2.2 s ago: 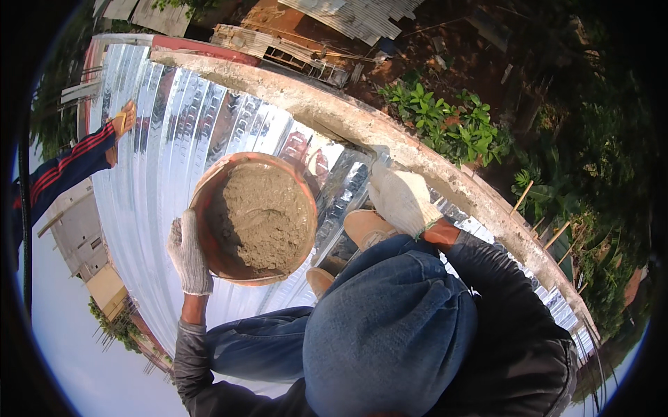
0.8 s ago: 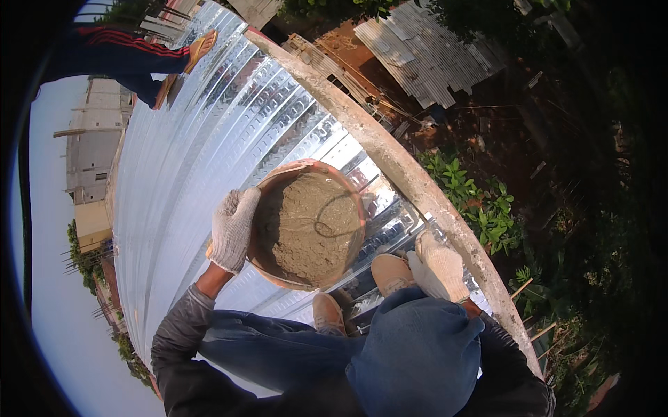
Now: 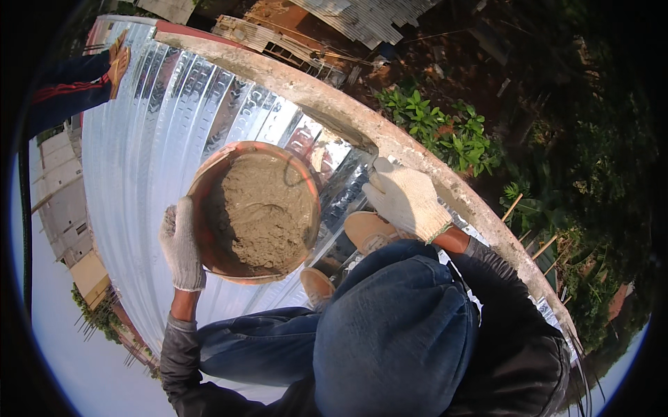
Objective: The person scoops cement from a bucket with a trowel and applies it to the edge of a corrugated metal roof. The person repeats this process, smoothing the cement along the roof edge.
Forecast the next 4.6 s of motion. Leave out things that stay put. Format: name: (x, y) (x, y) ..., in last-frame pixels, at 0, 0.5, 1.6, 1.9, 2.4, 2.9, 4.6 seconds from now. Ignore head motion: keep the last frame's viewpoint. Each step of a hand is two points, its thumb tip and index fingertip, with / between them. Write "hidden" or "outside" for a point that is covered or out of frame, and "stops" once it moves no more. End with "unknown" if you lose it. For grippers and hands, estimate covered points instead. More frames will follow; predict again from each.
metal trowel with wooden handle: (355, 141) (360, 150) (293, 183) (284, 231) (277, 242) (346, 111) (311, 90)
left hand: (184, 203)/(192, 209) (183, 203)/(192, 212) (198, 190)/(205, 209) (196, 186)/(203, 206) (193, 183)/(200, 203) (185, 196)/(194, 209) (189, 195)/(197, 211)
right hand: (366, 188)/(374, 177) (371, 194)/(375, 190) (354, 229)/(355, 207) (329, 261)/(326, 240) (325, 259)/(343, 269) (372, 160)/(377, 161) (357, 86)/(360, 75)

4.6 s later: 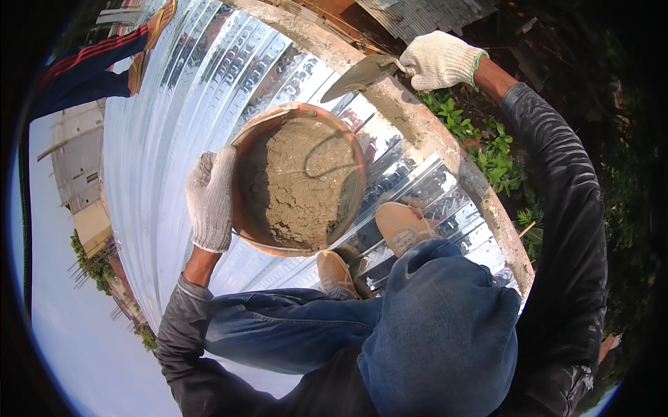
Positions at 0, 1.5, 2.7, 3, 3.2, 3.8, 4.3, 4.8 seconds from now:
metal trowel with wooden handle: (371, 71) (409, 116) (408, 132) (389, 90) (384, 94) (452, 116) (420, 147) (412, 142)
left hand: (227, 149)/(231, 168) (223, 148)/(230, 158) (224, 144)/(230, 155) stops
right hand: (418, 77)/(421, 67) (425, 160)/(434, 152) (416, 186)/(423, 176) (422, 138)/(427, 126) (429, 128)/(428, 117) (466, 174)/(473, 167) (426, 199)/(433, 183) (417, 194)/(420, 181)

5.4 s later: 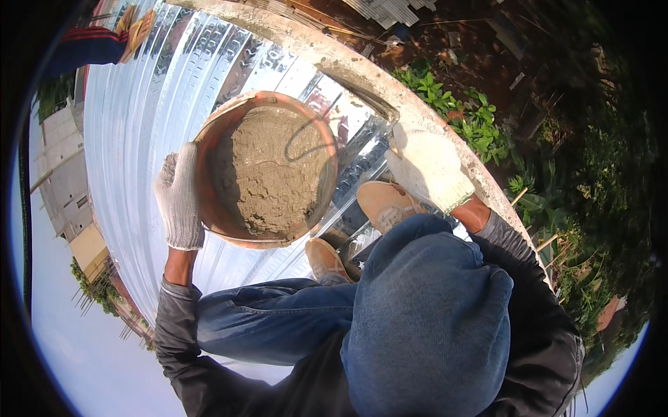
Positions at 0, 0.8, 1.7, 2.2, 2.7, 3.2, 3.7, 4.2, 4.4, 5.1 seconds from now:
metal trowel with wooden handle: (376, 104) (375, 105) (352, 63) (408, 86) (391, 123) (400, 91) (393, 123) (418, 108) (400, 113) (401, 107)
right hand: (390, 153)/(396, 141) (390, 152)/(391, 140) (393, 74)/(387, 69) (466, 107)/(459, 93) (401, 177)/(408, 165) (410, 141)/(419, 130) (407, 182)/(414, 167) (399, 163)/(405, 162) (379, 165)/(384, 166) (396, 162)/(403, 160)

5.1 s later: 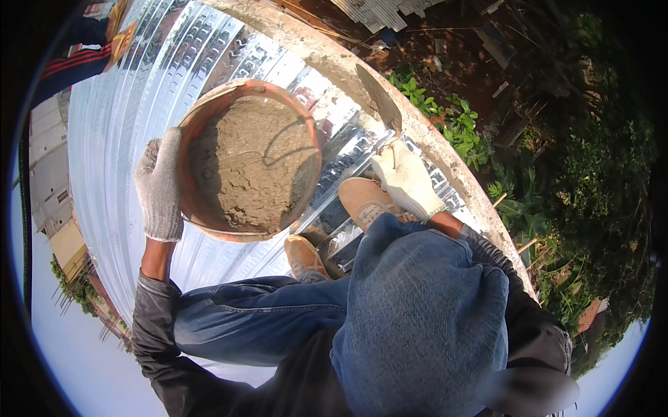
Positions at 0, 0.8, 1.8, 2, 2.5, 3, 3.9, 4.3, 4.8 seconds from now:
metal trowel with wooden handle: (384, 105) (370, 117) (368, 108) (355, 129) (390, 91) (380, 94) (392, 151) (425, 122) (426, 124)
right hand: (377, 159)/(384, 158) (374, 168)/(383, 153) (380, 169)/(380, 151) (380, 179)/(387, 165) (391, 139)/(403, 134) (394, 133)/(406, 128) (425, 192)/(430, 183) (460, 167)/(467, 159) (435, 175)/(442, 162)

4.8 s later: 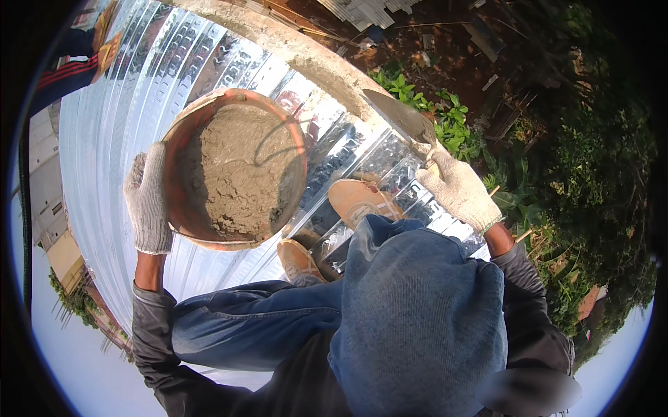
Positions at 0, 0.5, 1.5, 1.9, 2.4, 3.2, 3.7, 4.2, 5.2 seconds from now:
metal trowel with wooden handle: (409, 122) (439, 132) (422, 114) (433, 118) (444, 138) (297, 40) (263, 24) (256, 2) (322, 40)
left hand: (154, 152)/(164, 154) (151, 154)/(160, 156) (149, 156)/(159, 154) (152, 152)/(161, 154) (150, 155)/(160, 153) (160, 146)/(168, 164) stops
right hand: (421, 173)/(428, 159) (452, 174)/(463, 170) (439, 156)/(452, 157) (443, 157)/(456, 157) (459, 170)/(471, 173) (319, 73)/(327, 63) (277, 58)/(290, 53) (263, 36)/(277, 33) (350, 86)/(358, 77)

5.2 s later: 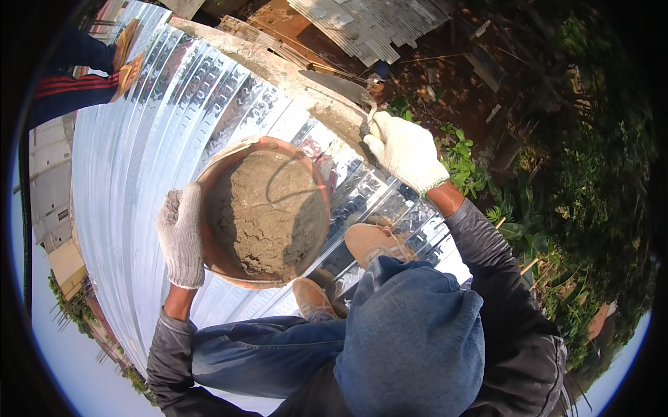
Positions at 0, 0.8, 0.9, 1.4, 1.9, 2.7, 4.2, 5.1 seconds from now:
orange cement bucket: (263, 213) (261, 213) (260, 213) (264, 211) (264, 211) (265, 213) (252, 218) (250, 248)
metal trowel with wooden handle: (347, 91) (374, 156) (373, 156) (380, 163) (375, 145) (302, 161) (278, 253) (279, 235)
left hand: (190, 190)/(197, 201) (188, 190)/(195, 201) (188, 190)/(194, 201) (191, 186)/(197, 203) (193, 188)/(198, 199) (211, 176)/(210, 198) (188, 211)/(199, 208) (217, 249)/(209, 233)
right hand: (371, 137)/(378, 128) (386, 220)/(386, 208) (383, 217)/(384, 205) (389, 218)/(397, 209) (380, 213)/(389, 197) (356, 230)/(341, 209) (328, 269)/(314, 247) (325, 268)/(360, 257)

